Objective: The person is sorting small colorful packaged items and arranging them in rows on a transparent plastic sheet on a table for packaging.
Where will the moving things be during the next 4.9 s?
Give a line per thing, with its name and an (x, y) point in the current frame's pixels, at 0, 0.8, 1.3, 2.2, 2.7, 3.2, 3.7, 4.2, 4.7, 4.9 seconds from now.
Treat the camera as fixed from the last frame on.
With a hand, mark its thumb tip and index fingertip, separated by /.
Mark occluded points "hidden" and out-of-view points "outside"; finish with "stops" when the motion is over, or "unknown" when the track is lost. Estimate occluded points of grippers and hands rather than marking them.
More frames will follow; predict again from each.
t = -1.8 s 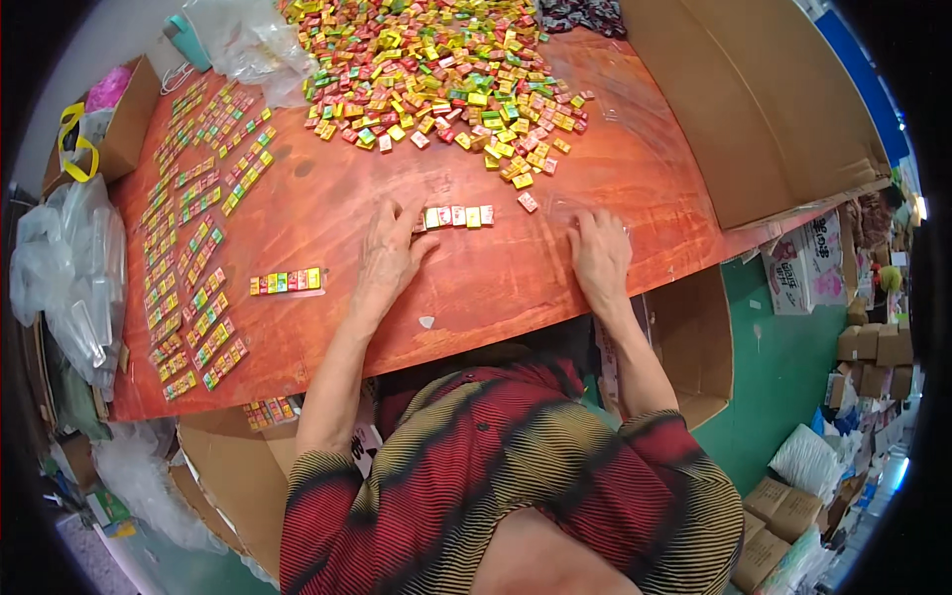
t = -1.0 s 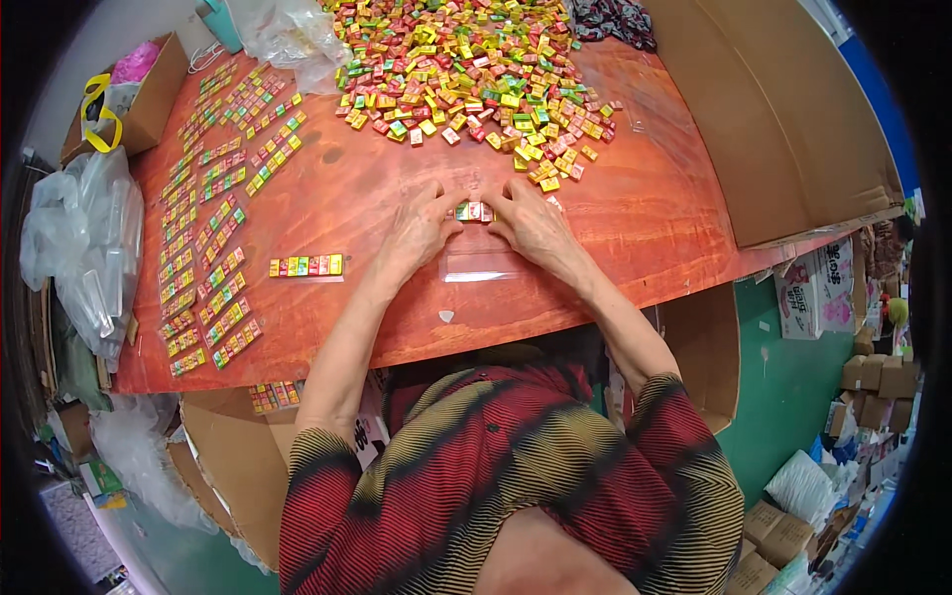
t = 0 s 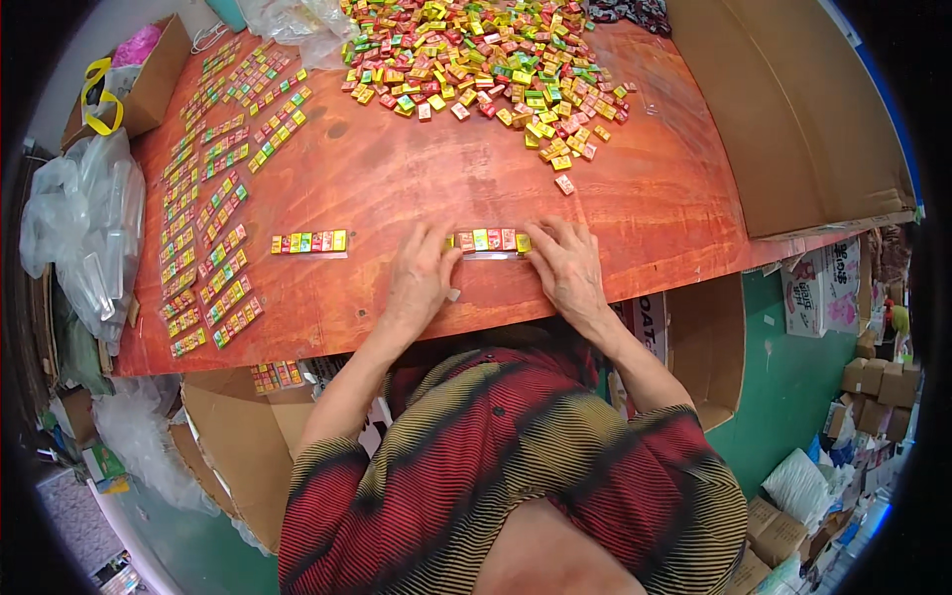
row of colorful candies: (488, 239) (490, 239) (494, 240) (461, 261) (329, 238) (294, 160) (291, 177) stops
clear plastic tray: (488, 247) (489, 247) (492, 247) (463, 264) (332, 240) (295, 163) (293, 178) stops
clear tray filled with candies: (309, 242) (309, 242) (309, 242) (309, 242) (295, 227) (284, 152) (275, 170) stops
clear plastic tray: hidden hidden hidden hidden hidden hidden hidden (498, 219) (476, 252) (479, 249)
left hand: (460, 253)/(454, 222) (458, 250)/(454, 238) (460, 235)/(450, 231) (478, 296)/(455, 242) (357, 249)/(331, 210) (317, 170)/(284, 152) (380, 229)/(361, 198) (364, 229)/(351, 202) (378, 225)/(364, 196) (376, 226)/(363, 197)
right hand: (535, 259)/(531, 230) (533, 255)/(532, 236) (533, 254)/(532, 235) (470, 310)/(478, 242) (465, 294)/(457, 244) (548, 251)/(548, 224) (652, 162)/(656, 151) (518, 247)/(517, 238) (494, 264)/(503, 257) (487, 255)/(498, 253)

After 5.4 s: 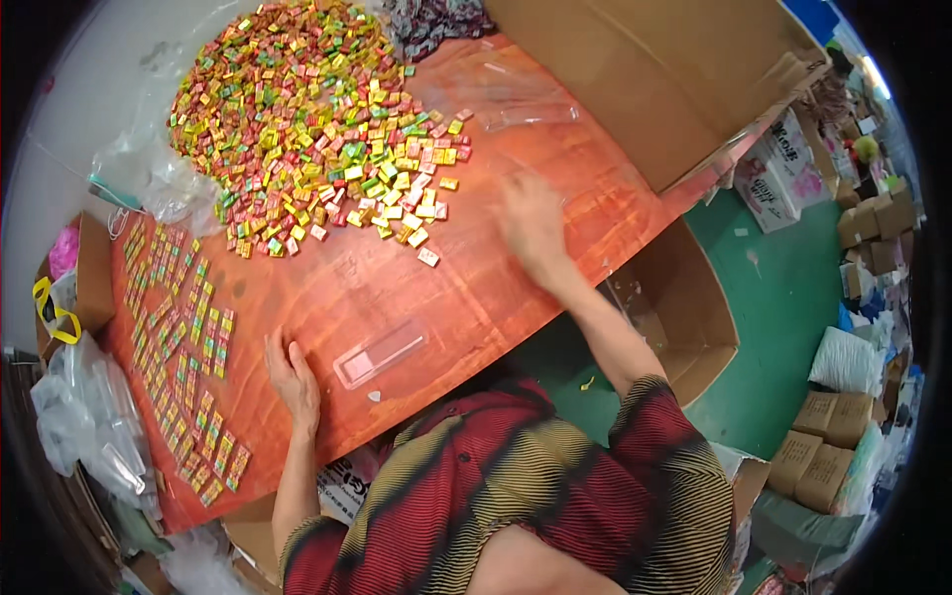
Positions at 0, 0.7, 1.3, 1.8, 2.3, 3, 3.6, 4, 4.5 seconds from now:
clear plastic tray: (381, 354) (368, 352) (359, 357) (343, 365) (343, 365) (343, 365) (334, 365) (340, 363) (352, 369)
clear plastic tray: (524, 193) (452, 286) (444, 293) (432, 296) (429, 306) (432, 302) (423, 310) (427, 314) (397, 350)
clear plastic tray: hidden (534, 114) (540, 143) (507, 230) (516, 245) (516, 245) (528, 231) (520, 260) (520, 260)
clear plastic tray: hidden hidden hidden hidden (512, 109) (587, 193) (568, 204) (553, 213) (553, 213)
small pink wrapped candy: (428, 257) (428, 257) (428, 257) (424, 268) (404, 292) (402, 287) (403, 286) (403, 286) (398, 278)
left hand: (296, 348)/(284, 329) (375, 374)/(361, 353) (368, 382)/(350, 363) (464, 321)/(448, 282) (461, 337)/(443, 301) (434, 334)/(417, 293) (381, 361)/(348, 327) (390, 363)/(365, 335) (299, 230)/(268, 211)
right hand: (496, 224)/(498, 205) (480, 288)/(467, 278) (546, 159)/(548, 154) (520, 243)/(524, 233) (510, 122)/(516, 116) (567, 189)/(565, 180) (521, 243)/(514, 207) (464, 314)/(454, 302) (406, 279)/(389, 228)

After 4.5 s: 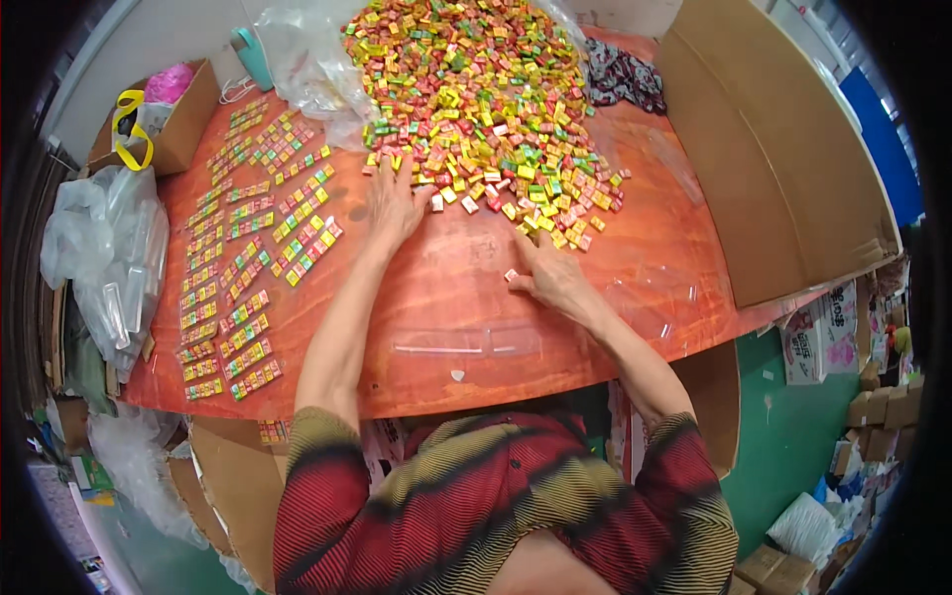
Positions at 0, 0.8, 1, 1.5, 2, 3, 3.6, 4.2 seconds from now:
small pink wrapped candy: (512, 277) (473, 261) hidden hidden hidden hidden hidden hidden
row of colorful candies: hidden (451, 244) (453, 241) (452, 259) (450, 261) (464, 268) (487, 267) (484, 274)
left hand: (433, 190)/(412, 158) (431, 252)/(433, 228) (442, 251)/(447, 228) (447, 270)/(449, 243) (441, 259)/(440, 251) (465, 286)/(470, 257) (486, 284)/(485, 256) (480, 290)/(479, 263)
right hand: (515, 281)/(521, 230) (496, 252)/(497, 233) (459, 268)/(463, 253) (482, 254)/(481, 243) (478, 224)/(479, 218) (495, 266)/(487, 247) (517, 276)/(521, 258) (496, 272)/(496, 250)

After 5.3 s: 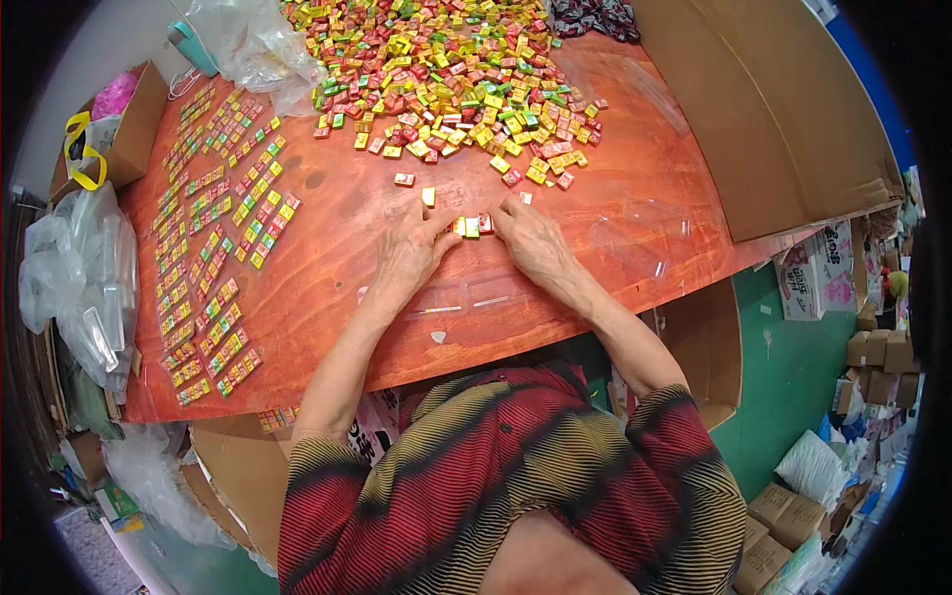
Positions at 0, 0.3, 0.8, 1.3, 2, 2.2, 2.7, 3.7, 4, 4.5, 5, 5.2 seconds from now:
row of colorful candies: (463, 226) (462, 225) (463, 226) (462, 225) (440, 275) (426, 287) stops
left hand: (458, 241)/(454, 217) (445, 246)/(443, 208) (446, 252)/(448, 218) (452, 247)/(460, 211) (435, 288)/(435, 262) (420, 308)/(411, 275) (427, 322)/(420, 282) stops
right hand: (505, 229)/(502, 216) (497, 237)/(497, 209) (502, 231)/(498, 204) (480, 244)/(476, 216) (458, 287)/(452, 260) (454, 303)/(449, 277) (451, 310)/(444, 284) (455, 276)/(448, 269) (428, 287)/(428, 280) (462, 272)/(465, 264) (465, 267)/(467, 250) (478, 321)/(469, 296)

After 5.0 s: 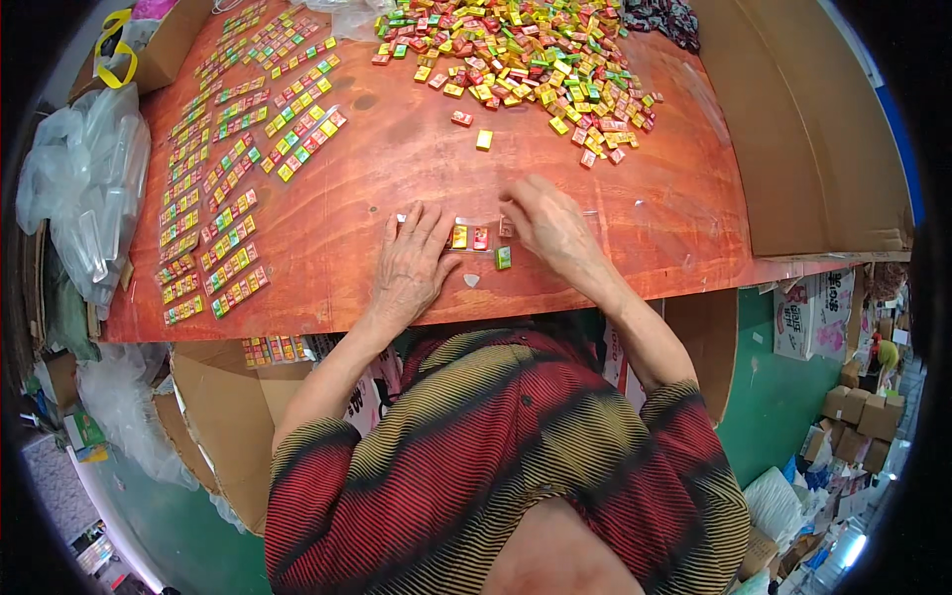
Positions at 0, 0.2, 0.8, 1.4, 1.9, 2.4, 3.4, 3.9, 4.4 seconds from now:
clear plastic tray: (451, 238) (450, 241) (445, 243) (436, 242) (430, 244) (430, 241) (385, 240) (392, 234) (392, 234)
clear plastic tray: (550, 231) (550, 231) (550, 231) (550, 231) (547, 229) (524, 244) stops
row of colorful candies: (454, 237) (451, 239) (445, 242) (430, 241) (425, 242) (429, 239) (386, 239) (396, 231) (396, 231)
left hand: (460, 261)/(453, 215) (456, 265)/(453, 220) (464, 271)/(465, 225) (425, 263)/(402, 212) (434, 266)/(419, 216) (466, 275)/(458, 232) (447, 260)/(440, 219) (453, 110)/(442, 79) (464, 163)/(463, 127)
right hand: (506, 220)/(511, 204) (508, 278)/(505, 250) (520, 279)/(513, 249) (474, 259)/(476, 250) (510, 233)/(513, 212) (489, 244)/(495, 230) (551, 229)/(560, 227) (472, 141)/(479, 105) (548, 160)/(545, 136)

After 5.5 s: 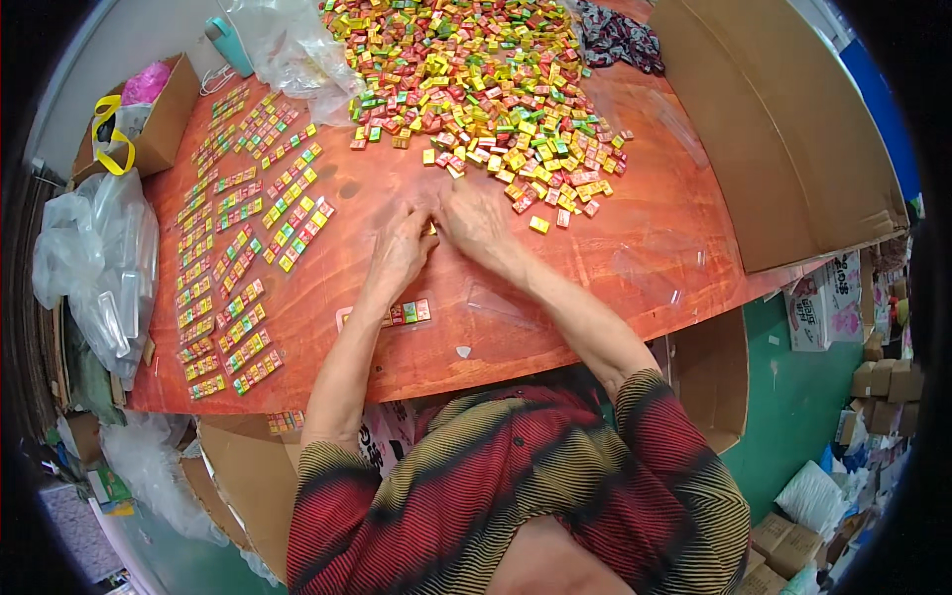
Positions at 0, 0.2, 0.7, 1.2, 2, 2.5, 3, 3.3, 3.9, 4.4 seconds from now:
row of red and yellow candies: (457, 222) (455, 222) (474, 229) (503, 230) (499, 228) (502, 235) (513, 310) (509, 310) (501, 310) (498, 311)
left hand: (438, 240)/(439, 216) (442, 248)/(438, 207) (476, 247)/(478, 212) (493, 247)/(495, 219) (484, 247)/(488, 212) (493, 249)/(497, 226) (494, 323)/(497, 289) (505, 347)/(504, 294) (502, 349)/(482, 293) (509, 363)/(491, 301)
right hand: (442, 208)/(456, 203) (466, 226)/(474, 203) (484, 239)/(485, 219) (526, 236)/(529, 224) (537, 235)/(546, 220) (519, 252)/(519, 227) (534, 336)/(539, 296) (519, 360)/(526, 304) (528, 354)/(525, 303) (520, 363)/(522, 305)

